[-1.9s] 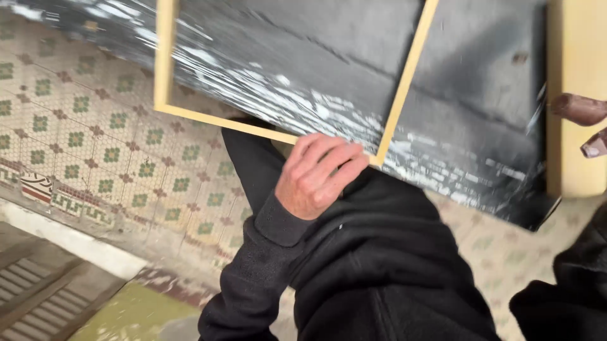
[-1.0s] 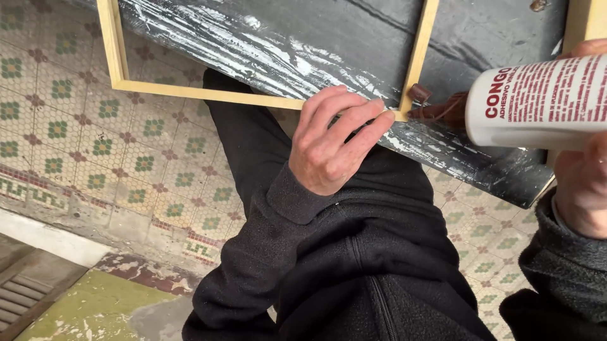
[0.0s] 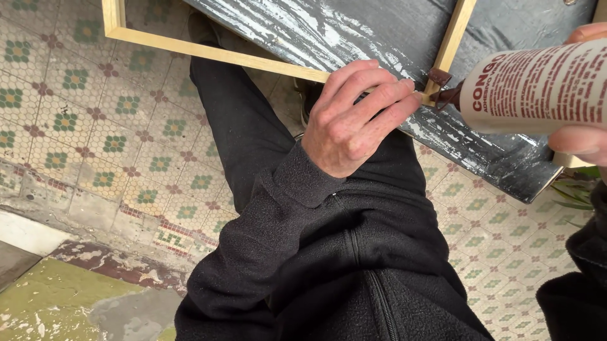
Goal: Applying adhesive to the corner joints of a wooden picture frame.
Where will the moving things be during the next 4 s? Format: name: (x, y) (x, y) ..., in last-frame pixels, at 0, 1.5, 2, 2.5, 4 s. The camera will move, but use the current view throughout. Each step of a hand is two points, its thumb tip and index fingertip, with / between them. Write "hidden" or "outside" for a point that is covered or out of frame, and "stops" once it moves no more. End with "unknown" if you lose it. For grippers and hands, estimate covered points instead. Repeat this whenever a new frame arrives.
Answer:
light wooden picture frame: (285, 19) outside outside outside outside
left hand: (403, 105)/(415, 98) (406, 103)/(422, 92) (418, 101)/(434, 91) (421, 95)/(439, 83) (353, 81)/(387, 42)

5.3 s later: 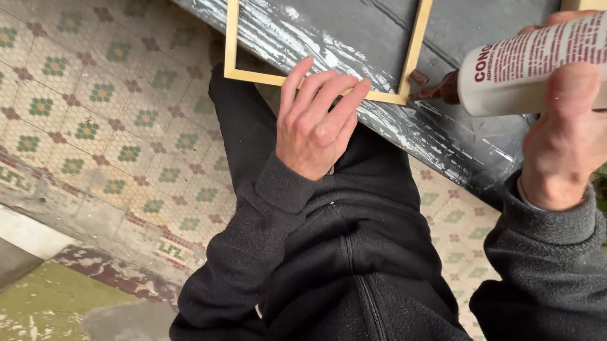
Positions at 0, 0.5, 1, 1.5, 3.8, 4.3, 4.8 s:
light wooden picture frame: (327, 24) (327, 46) (328, 47) (329, 47) outside outside outside
white glue bottle with brown nozzle: (531, 68) (499, 78) (496, 82) (499, 87) hidden hidden hidden
left hand: (352, 106)/(366, 83) (357, 103)/(370, 88) (358, 104)/(372, 87) (358, 105)/(372, 87) (369, 108)/(387, 81) (365, 97)/(385, 69) (402, 72)/(394, 24)
right hand: (575, 91)/(552, 54) (534, 96)/(534, 49) (513, 109)/(527, 52) (499, 114)/(521, 54) (543, 2)/outside (428, 128)/(417, 91) (486, 162)/(475, 132)

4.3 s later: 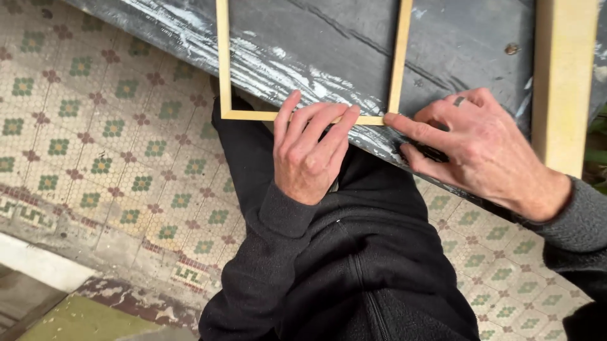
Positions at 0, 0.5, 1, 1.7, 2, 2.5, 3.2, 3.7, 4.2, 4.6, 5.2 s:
light wooden picture frame: (311, 40) (313, 18) (315, 3) (278, 34) (275, 40) (278, 39) (285, 24) (285, 22) (291, 8) (299, 31) (299, 16)
left hand: (339, 131)/(352, 106) (369, 107)/(356, 63) (327, 93)/(348, 62) (331, 132)/(346, 112) (334, 129)/(344, 110) (335, 125)/(347, 110) (335, 127)/(349, 109) (335, 125)/(347, 108) (362, 111)/(360, 91) (378, 122)/(389, 89) (281, 129)/(295, 101)
right hand: (405, 154)/(388, 122) (461, 186)/(448, 157) (525, 194)/(494, 148) (394, 176)/(386, 132) (389, 166)/(381, 125) (400, 180)/(395, 153) (400, 168)/(394, 138) (404, 172)/(394, 142) (437, 191)/(435, 136) (521, 187)/(471, 144) outside

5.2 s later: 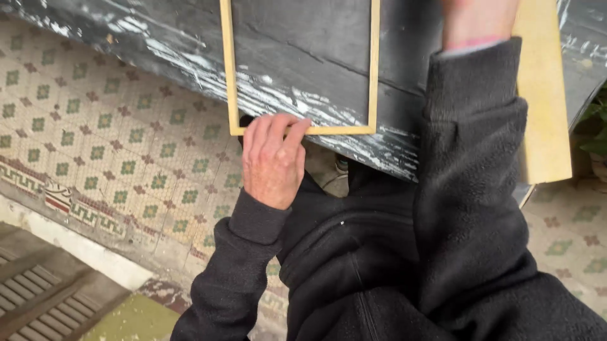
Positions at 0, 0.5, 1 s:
light wooden picture frame: (302, 45) (304, 52) (315, 47)
left hand: (294, 141)/(302, 115) (346, 147)/(365, 130) (342, 152)/(350, 144)
right hand: outside (428, 43)/(380, 44) (540, 22)/(468, 12)

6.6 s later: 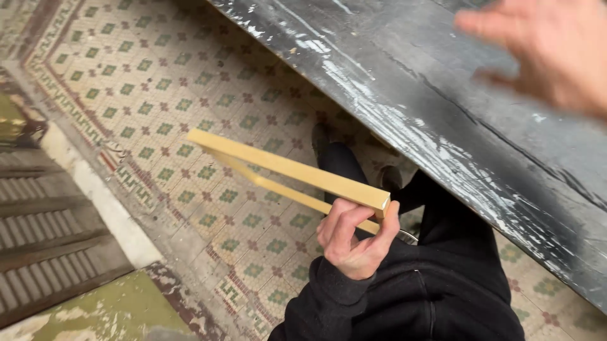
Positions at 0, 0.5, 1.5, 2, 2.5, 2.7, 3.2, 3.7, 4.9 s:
light wooden picture frame: (299, 180) (298, 174) (294, 171) (292, 175) (288, 172) (289, 173) (289, 170) (292, 172) (303, 186)
left hand: (392, 202)/(372, 209) (387, 198)/(369, 205) (402, 207)/(384, 213) (409, 211)/(394, 213) (413, 220)/(396, 217) (413, 218)/(396, 218) (415, 222)/(398, 220) (419, 222)/(402, 223) (345, 190)/(329, 185)
right hand: (458, 102)/(444, 49) (444, 218)/(450, 215) (512, 212)/(485, 253) (479, 221)/(462, 200) (402, 270)/(412, 207) (431, 311)/(420, 241) (399, 296)/(419, 206) (442, 310)/(441, 210) (461, 271)/(445, 207)

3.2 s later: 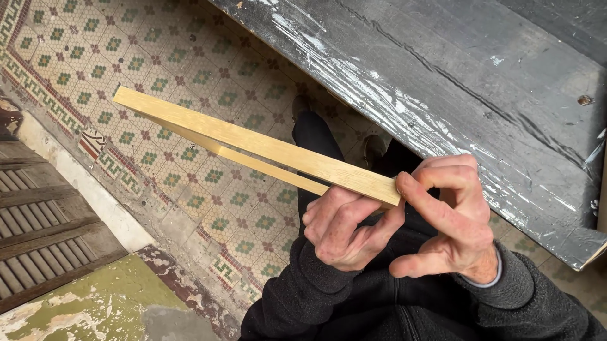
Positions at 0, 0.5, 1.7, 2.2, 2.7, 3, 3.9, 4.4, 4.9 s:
light wooden picture frame: (261, 153) (264, 155) (281, 169) (186, 159) (251, 182) (246, 188) (255, 181) (274, 167) (227, 198)
left hand: (400, 196)/(381, 195) (404, 195)/(385, 198) (325, 169)/(308, 165) (236, 172)/(227, 131) (307, 178)/(307, 144) (352, 177)/(339, 152) (365, 179)/(349, 149) (377, 194)/(368, 184) (279, 209)/(259, 200)
right hand: (387, 274)/(402, 179) (430, 285)/(425, 180) (450, 242)/(430, 176) (452, 215)/(429, 169) (416, 243)/(388, 166) (438, 291)/(383, 157) (412, 312)/(362, 198) (378, 280)/(387, 164) (402, 269)/(380, 160)

